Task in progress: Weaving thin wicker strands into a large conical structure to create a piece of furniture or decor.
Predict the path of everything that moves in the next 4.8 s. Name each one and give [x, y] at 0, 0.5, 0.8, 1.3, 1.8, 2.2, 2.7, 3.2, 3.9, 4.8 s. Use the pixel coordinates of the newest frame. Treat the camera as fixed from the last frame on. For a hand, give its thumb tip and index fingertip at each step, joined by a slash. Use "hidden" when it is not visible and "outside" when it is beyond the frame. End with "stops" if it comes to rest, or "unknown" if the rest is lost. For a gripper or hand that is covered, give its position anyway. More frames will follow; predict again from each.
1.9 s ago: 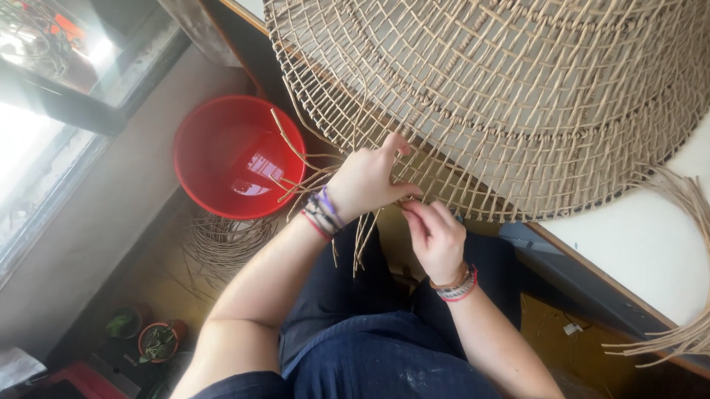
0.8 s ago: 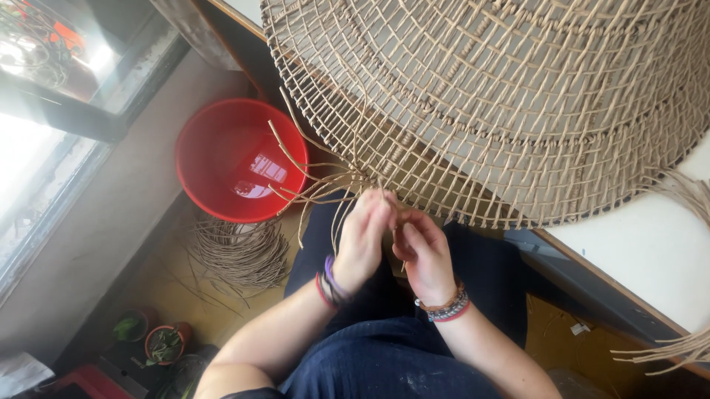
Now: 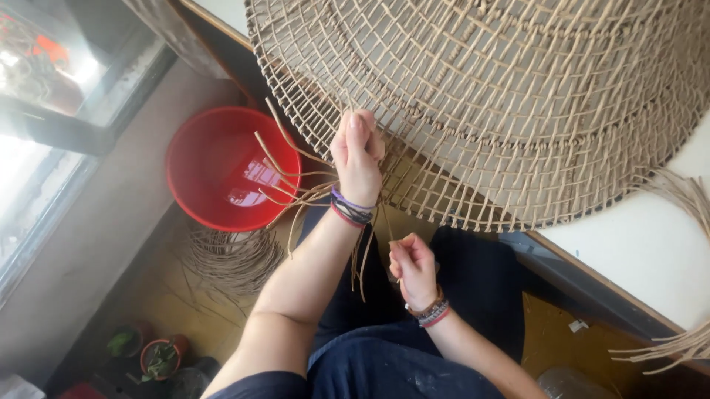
thin wicker strand: [385, 216] [383, 222] [357, 216] hidden hidden hidden hidden hidden hidden hidden
thin wicker strand: hidden hidden hidden hidden hidden outside outside [532, 286] [433, 270] [463, 262]
left hand: [346, 117]/[374, 132] [387, 232]/[372, 255] [351, 208]/[351, 232] [401, 257]/[394, 266] [570, 312]/[581, 307] [607, 320]/[615, 314] [627, 311]/[690, 298] [464, 279]/[470, 299] [427, 248]/[449, 261] [390, 225]/[397, 211]
right hand: [394, 243]/[398, 249] [414, 238]/[402, 221] [399, 195]/[397, 158] [400, 215]/[406, 178] [641, 294]/[659, 285] outside outside [596, 235]/[586, 235] [436, 275]/[435, 269] [474, 273]/[469, 265]

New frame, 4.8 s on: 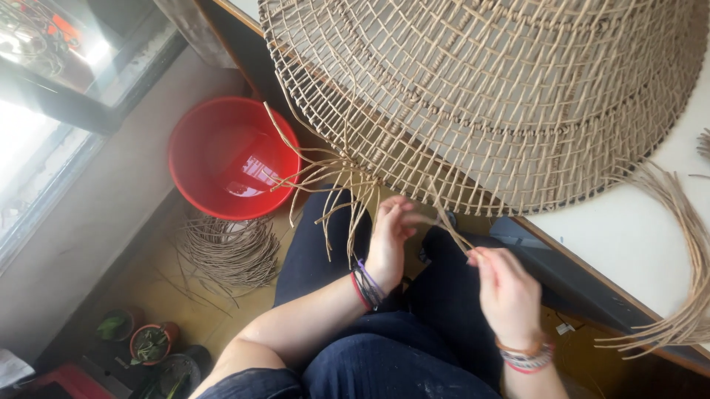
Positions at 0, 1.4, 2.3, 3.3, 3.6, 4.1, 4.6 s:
thin wicker strand: [467, 248] [398, 185] [386, 178] [387, 190] [401, 181] [392, 203] [383, 197]
left hand: [397, 211]/[404, 199] [402, 206]/[411, 219] [395, 181]/[400, 184] [391, 215]/[386, 222] [400, 161]/[395, 161] [388, 202]/[398, 187] [366, 139]/[363, 172]
right hand: [477, 258]/[473, 251] [401, 176]/[401, 164] [395, 160]/[403, 165] [397, 211]/[379, 194] [398, 186]/[408, 169] [396, 197]/[390, 204] [388, 207]/[387, 210]

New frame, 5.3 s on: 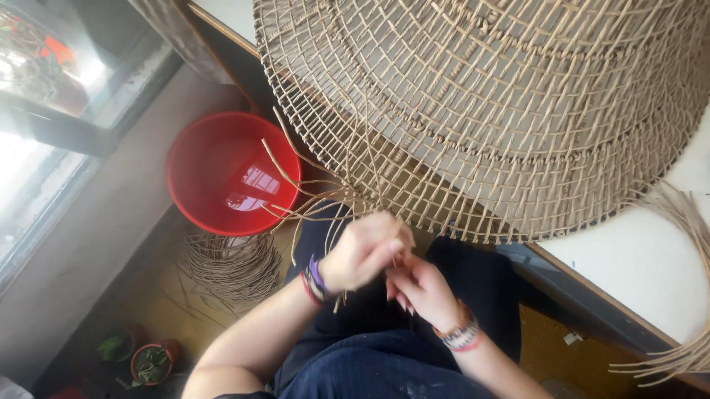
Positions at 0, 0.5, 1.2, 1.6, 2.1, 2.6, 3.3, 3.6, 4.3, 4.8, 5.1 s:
thin wicker strand: [390, 235] [373, 228] hidden hidden hidden hidden hidden hidden hidden hidden hidden
thin wicker strand: hidden hidden hidden hidden outside outside [490, 300] [448, 276] [450, 285] [501, 282] [489, 280]
left hand: [400, 243]/[403, 256] [379, 264]/[362, 280] [426, 313]/[419, 311] [578, 350]/[572, 345] [641, 361]/[652, 356] [662, 384]/outside [446, 240]/[462, 215] [439, 244]/[463, 248] [432, 248]/[449, 267] [397, 217]/[409, 204] [400, 224]/[416, 220]
right hand: [395, 274]/[390, 281] [398, 192]/[390, 161] [458, 232]/[474, 199] [593, 310]/[604, 297] outside outside [508, 272]/[483, 268] [453, 279]/[448, 274] [457, 298]/[451, 296] [506, 291]/[501, 269] [487, 280]/[476, 266]

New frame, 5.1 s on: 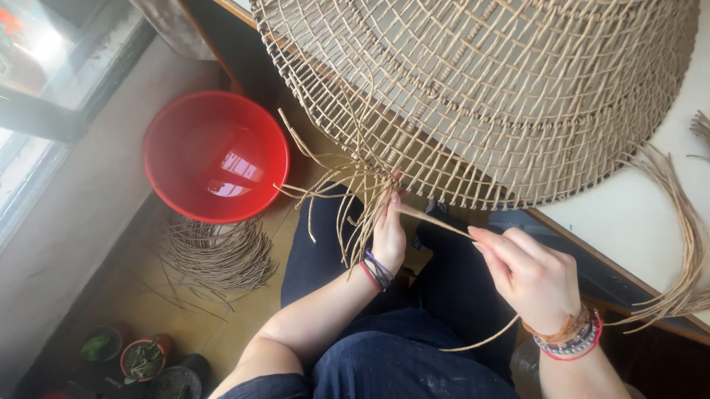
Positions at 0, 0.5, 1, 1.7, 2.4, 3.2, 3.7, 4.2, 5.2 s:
thin wicker strand: [488, 244] [452, 205] [407, 206] [404, 202] [391, 200] [393, 203] [381, 218] [375, 208] hidden
left hand: [394, 199]/[409, 196] [420, 202]/[413, 202] [405, 231]/[414, 244] [405, 191]/[398, 148] [373, 127]/[373, 166] [361, 107]/[384, 141] [365, 220]/[372, 236] [365, 206]/[365, 252] [554, 290]/[563, 273]
right hand: [485, 244]/[475, 230] [442, 195]/[439, 190] [412, 227]/[405, 232] [403, 209]/[403, 202] [395, 216]/[399, 220] [395, 222]/[400, 226] [387, 266]/[392, 256] [406, 165]/[404, 130] [489, 230]/[516, 191]

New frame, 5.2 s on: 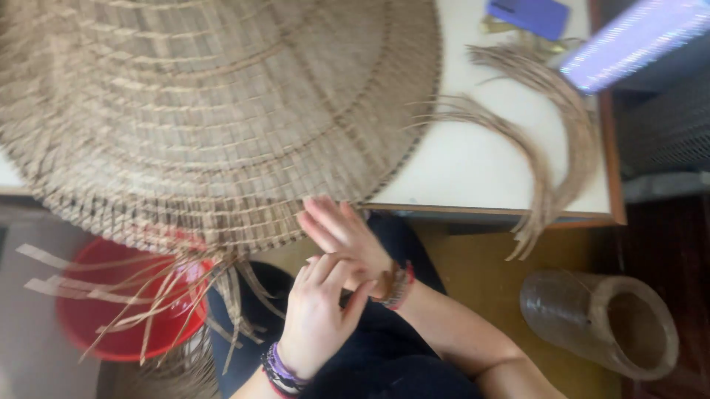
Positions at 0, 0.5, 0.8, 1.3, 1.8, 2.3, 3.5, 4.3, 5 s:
thin wicker strand: hidden [526, 150] [565, 115] [362, 249] [310, 282] [298, 300] [301, 251] [253, 250] [254, 271]
left hand: [369, 286]/[363, 270] [437, 258]/[436, 246] [438, 246]/[451, 219] [344, 306]/[373, 305] [271, 275]/[279, 248] [248, 277]/[263, 289] [255, 254]/[266, 249] [266, 254]/[263, 243] [258, 308]/[255, 318]
right hand: [314, 258]/[304, 219] [527, 155]/[526, 156] [558, 138]/[570, 135] [382, 200]/[366, 192] [315, 278]/[316, 301] [324, 311]/[316, 309] [294, 263]/[271, 259] [258, 251]/[250, 245] [273, 278]/[258, 275]

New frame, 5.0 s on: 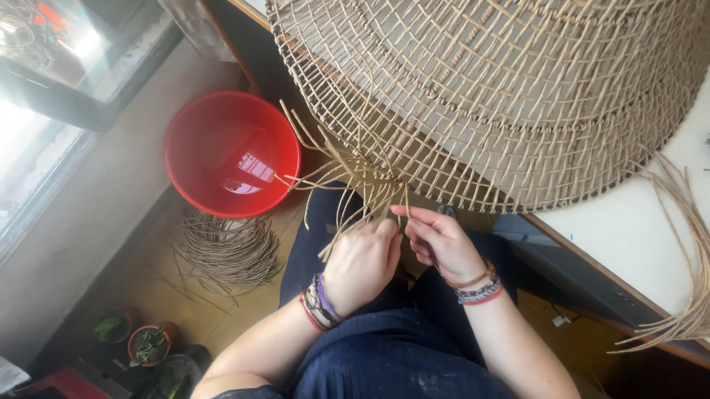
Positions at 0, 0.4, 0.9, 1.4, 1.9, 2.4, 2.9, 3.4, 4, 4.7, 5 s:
thin wicker strand: [406, 203] [408, 195] [405, 206] [389, 205] [392, 198] [382, 214] [376, 208] hidden hidden hidden hidden
thin wicker strand: hidden hidden hidden hidden hidden hidden hidden hidden hidden outside [605, 209]
left hand: [399, 237]/[389, 243] [410, 181]/[402, 162] [387, 211]/[407, 186] [358, 152]/[366, 188] [347, 137]/[364, 177] [375, 226]/[388, 243] [367, 217]/[370, 249] [328, 217]/[322, 206] [553, 296]/[556, 293] [556, 275]/[608, 253] [533, 286]/[553, 242]
right hand: [412, 220]/[396, 207] [416, 201]/[414, 189] [407, 213]/[400, 211] [391, 212]/[385, 218] [390, 207]/[393, 203] [380, 272]/[383, 255] [400, 191]/[395, 157] [413, 200]/[423, 164] [640, 266]/[661, 260] outside [597, 220]/[593, 198]

